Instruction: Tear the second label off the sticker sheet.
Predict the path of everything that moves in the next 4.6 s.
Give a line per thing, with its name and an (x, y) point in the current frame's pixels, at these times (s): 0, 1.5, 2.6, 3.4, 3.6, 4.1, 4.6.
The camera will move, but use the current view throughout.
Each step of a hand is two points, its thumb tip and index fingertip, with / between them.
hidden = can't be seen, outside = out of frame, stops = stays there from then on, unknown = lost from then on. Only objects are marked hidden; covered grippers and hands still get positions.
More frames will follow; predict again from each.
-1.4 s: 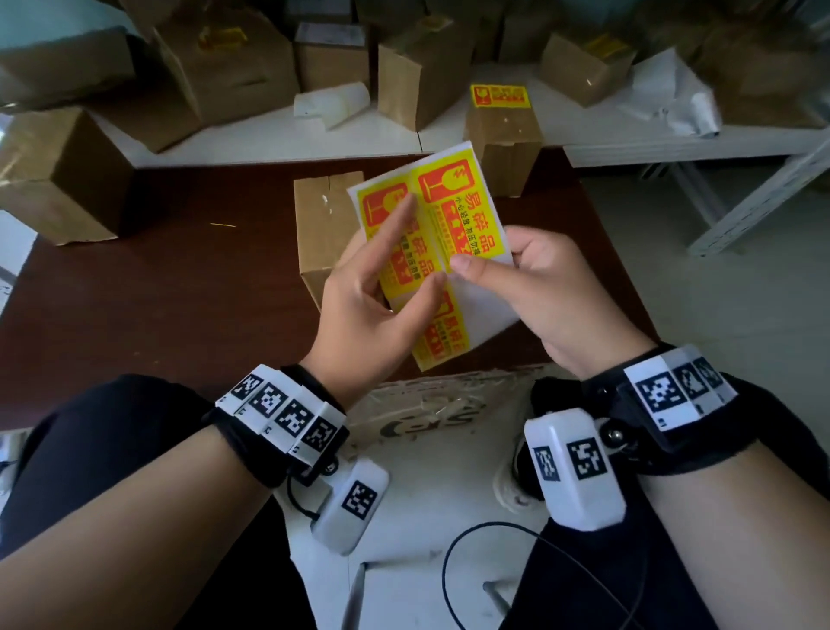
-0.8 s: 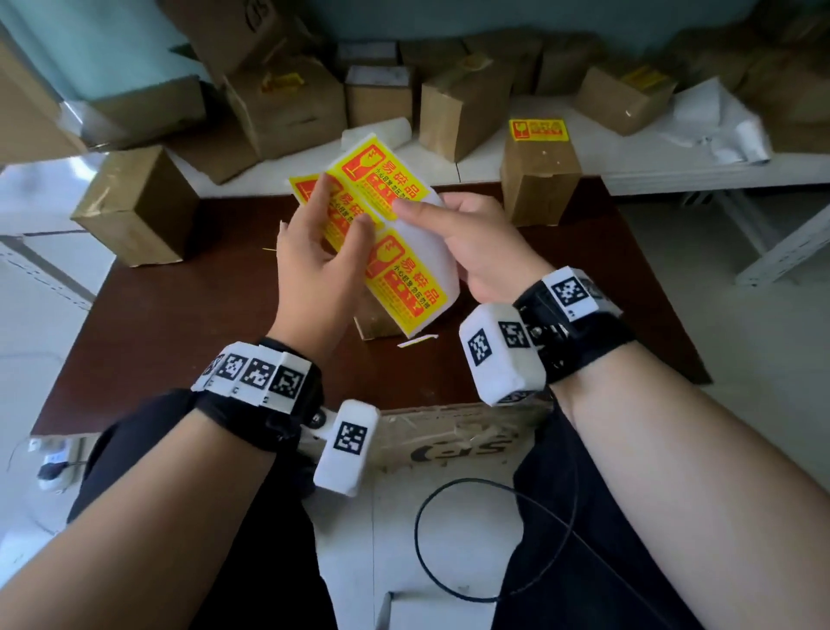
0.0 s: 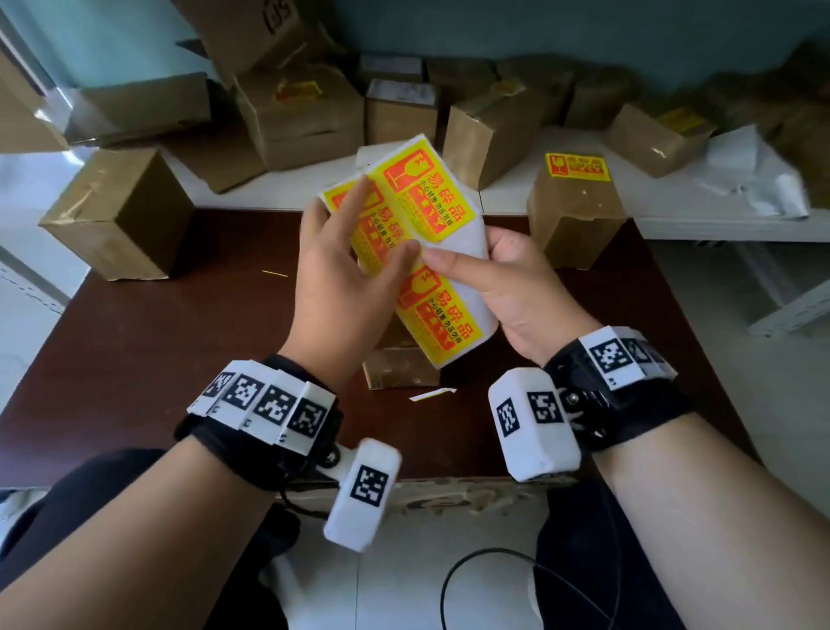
sticker sheet with yellow labels: (415, 253) (442, 258) (442, 263) (436, 255) (436, 252) (431, 231) (425, 260)
yellow and red fragile label: (428, 192) (441, 192) (438, 207) (422, 191) (419, 188) (393, 152) (387, 191)
left hand: (405, 240)/(360, 183) (400, 230)/(408, 218) (399, 232)/(405, 244) (385, 220)/(389, 233) (385, 218)/(388, 234) (378, 216)/(381, 234) (356, 202)/(365, 216)
right hand: (428, 261)/(428, 243) (435, 235)/(423, 226) (431, 253)/(425, 247) (424, 247)/(432, 218) (424, 243)/(433, 215) (431, 238)/(448, 203) (429, 256)/(426, 226)

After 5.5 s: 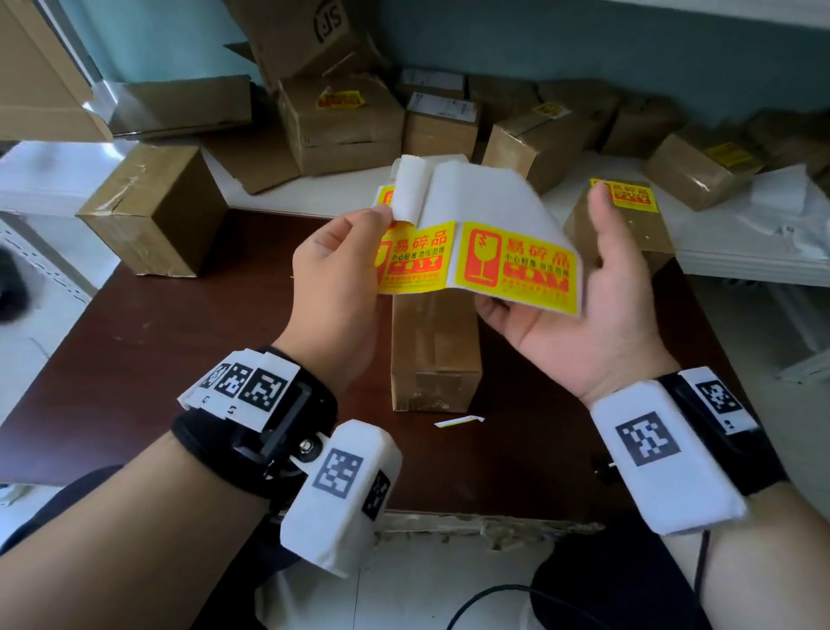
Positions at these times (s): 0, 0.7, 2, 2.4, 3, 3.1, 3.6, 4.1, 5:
sticker sheet with yellow labels: (482, 240) (503, 247) (470, 270) (470, 269) (474, 268) (477, 268) (483, 266) (489, 264) (491, 259)
yellow and red fragile label: (410, 190) (439, 212) (422, 239) stops
left hand: (390, 214)/(403, 227) (422, 226)/(430, 247) (407, 254)/(429, 259) (409, 256)/(420, 275) (408, 259)/(420, 275) (409, 261)/(425, 272) (410, 258)/(423, 272) (406, 261)/(427, 273) (402, 258)/(420, 263)
right hand: (596, 188)/(500, 208) (471, 261)/(483, 220) (471, 266)/(458, 278) (471, 266)/(458, 281) (485, 264)/(469, 279) (490, 262)/(474, 276) (505, 257)/(491, 278) (514, 256)/(495, 275) (514, 253)/(494, 269)

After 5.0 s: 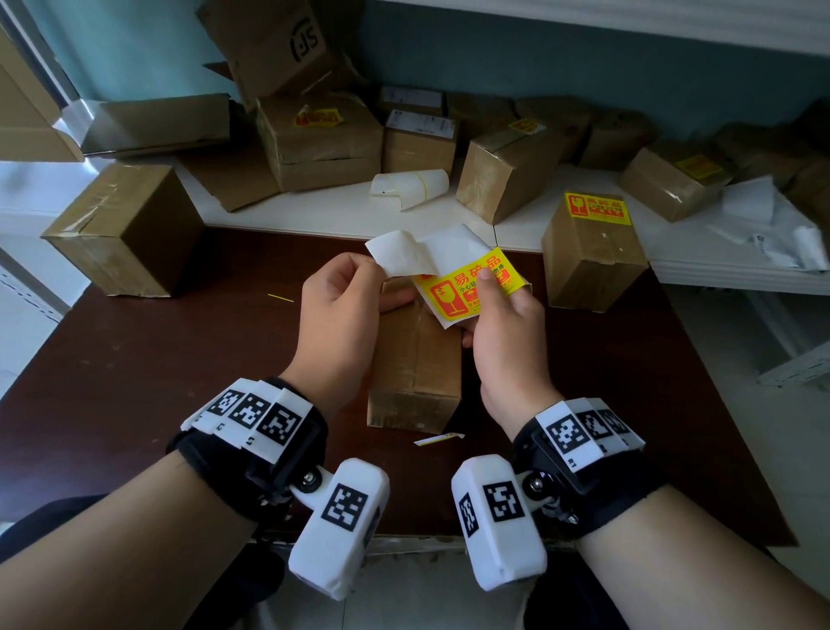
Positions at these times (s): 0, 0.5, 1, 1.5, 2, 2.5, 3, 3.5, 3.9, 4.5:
sticker sheet with yellow labels: (464, 275) (455, 268) (465, 264) (463, 261) (485, 264) (524, 298) (568, 353) stops
yellow and red fragile label: (399, 253) (394, 249) (392, 250) (377, 245) (355, 245) (356, 226) (373, 233) (409, 255) (420, 258) (424, 264)
left hand: (376, 276)/(394, 280) (381, 273)/(395, 277) (377, 274)/(396, 272) (348, 269)/(385, 249) (326, 265)/(366, 242) (343, 247)/(351, 243) (355, 246)/(361, 244) (385, 257)/(382, 243) (407, 268)/(391, 247) (416, 251)/(388, 244)
right hand: (489, 268)/(470, 284) (456, 279)/(450, 300) (458, 276)/(450, 301) (463, 274)/(445, 288) (488, 271)/(474, 275) (508, 271)/(482, 290) (483, 260)/(476, 277) (428, 291)/(441, 251) (426, 290)/(447, 253) (449, 279)/(437, 287)

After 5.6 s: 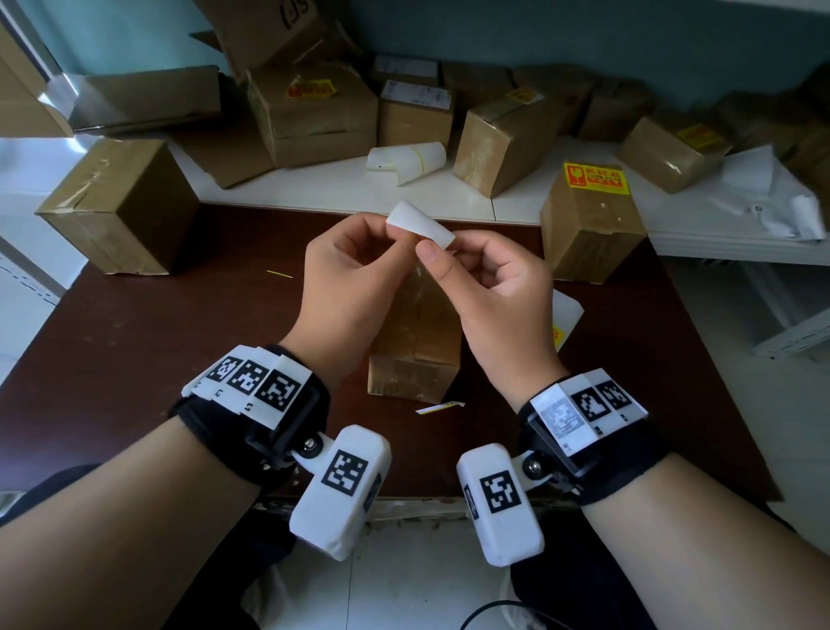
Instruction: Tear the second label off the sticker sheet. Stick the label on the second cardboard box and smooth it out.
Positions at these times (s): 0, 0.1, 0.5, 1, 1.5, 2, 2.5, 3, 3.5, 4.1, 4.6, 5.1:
yellow and red fragile label: (420, 225) (423, 225) (440, 213) (454, 224) (431, 221) (411, 223) (438, 227) (437, 250) (429, 261) (431, 269) (433, 275) (431, 278)
left hand: (419, 238)/(410, 247) (424, 244)/(409, 248) (422, 246)/(405, 242) (406, 246)/(409, 246) (399, 232)/(357, 180) (396, 228)/(376, 201) (400, 225)/(388, 226) (398, 233)/(374, 233) (394, 238)/(371, 237) (405, 252)/(382, 252) (404, 263)/(384, 257) (405, 269)/(384, 257)
right hand: (429, 248)/(434, 248) (431, 247)/(437, 255) (472, 228)/(454, 273) (473, 229)/(463, 234) (472, 230)/(470, 221) (457, 244)/(458, 240) (478, 247)/(481, 249) (469, 254)/(469, 282) (461, 268)/(463, 285) (460, 268)/(467, 288) (456, 274)/(465, 294) (455, 276)/(464, 296)

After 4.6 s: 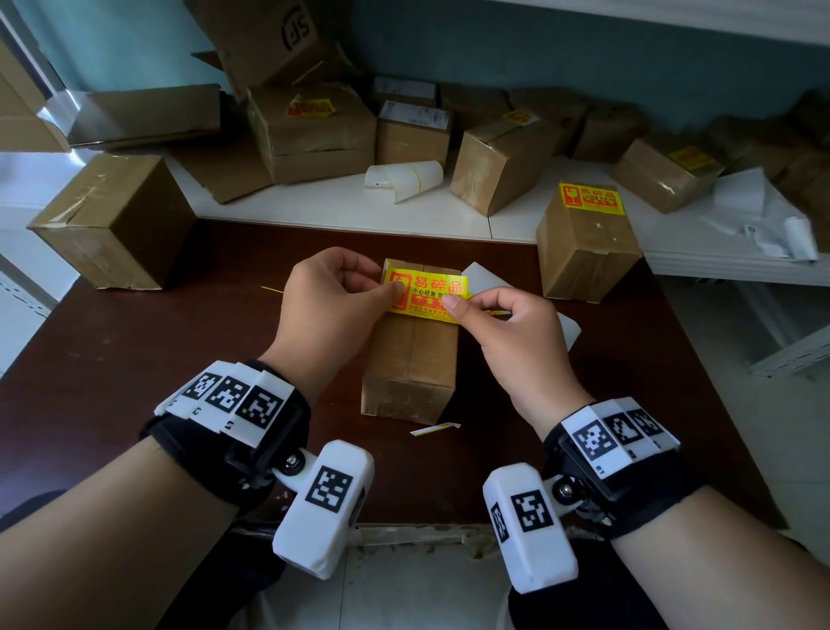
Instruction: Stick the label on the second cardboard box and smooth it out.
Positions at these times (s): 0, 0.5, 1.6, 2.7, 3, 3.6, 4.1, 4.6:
yellow and red fragile label: (428, 294) (426, 297) (427, 299) (450, 277) (449, 285) (433, 291) (438, 289) (430, 291)
small taped cardboard box: (412, 344) (412, 344) (412, 342) (447, 300) (447, 305) (428, 309) (434, 309) (427, 308)
left hand: (399, 281)/(379, 275) (400, 287)/(379, 275) (396, 280)/(379, 284) (420, 278)/(414, 253) (386, 260)/(413, 260) (392, 247)/(371, 241) (395, 245)/(393, 253) (378, 247)/(386, 245)
right hand: (451, 293)/(461, 313) (450, 295)/(460, 315) (449, 299)/(463, 288) (432, 282)/(460, 253) (459, 258)/(474, 256) (471, 252)/(464, 273) (462, 247)/(465, 262) (452, 256)/(457, 258)

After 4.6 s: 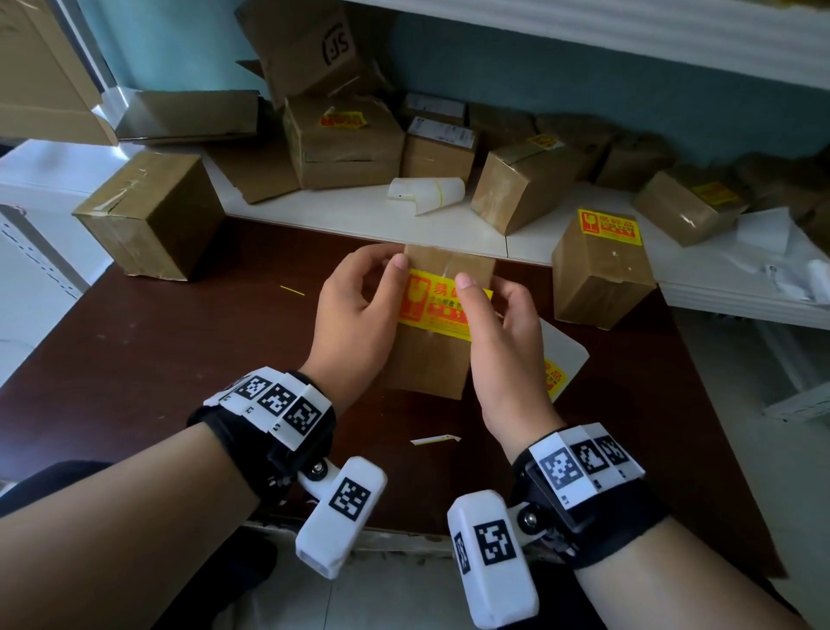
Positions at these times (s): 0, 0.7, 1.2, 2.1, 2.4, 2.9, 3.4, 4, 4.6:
yellow and red fragile label: (442, 305) (457, 292) (443, 283) (459, 282) (454, 284) (424, 287) (425, 299) (445, 300) (442, 308)
small taped cardboard box: (437, 322) (449, 313) (438, 307) (447, 309) (446, 309) (419, 314) (422, 329) (441, 308) (439, 307)
left hand: (395, 259)/(403, 257) (422, 280)/(415, 265) (416, 281)/(402, 272) (424, 291)/(411, 278) (421, 292)/(406, 279) (373, 252)/(364, 254) (382, 241)/(388, 274) (424, 266)/(405, 229) (431, 284)/(414, 236)
right hand: (466, 274)/(471, 276) (464, 280)/(479, 276) (461, 297)/(465, 276) (478, 285)/(465, 278) (466, 290)/(462, 275) (451, 294)/(454, 274) (441, 295)/(447, 278) (485, 291)/(494, 258) (476, 280)/(484, 262)

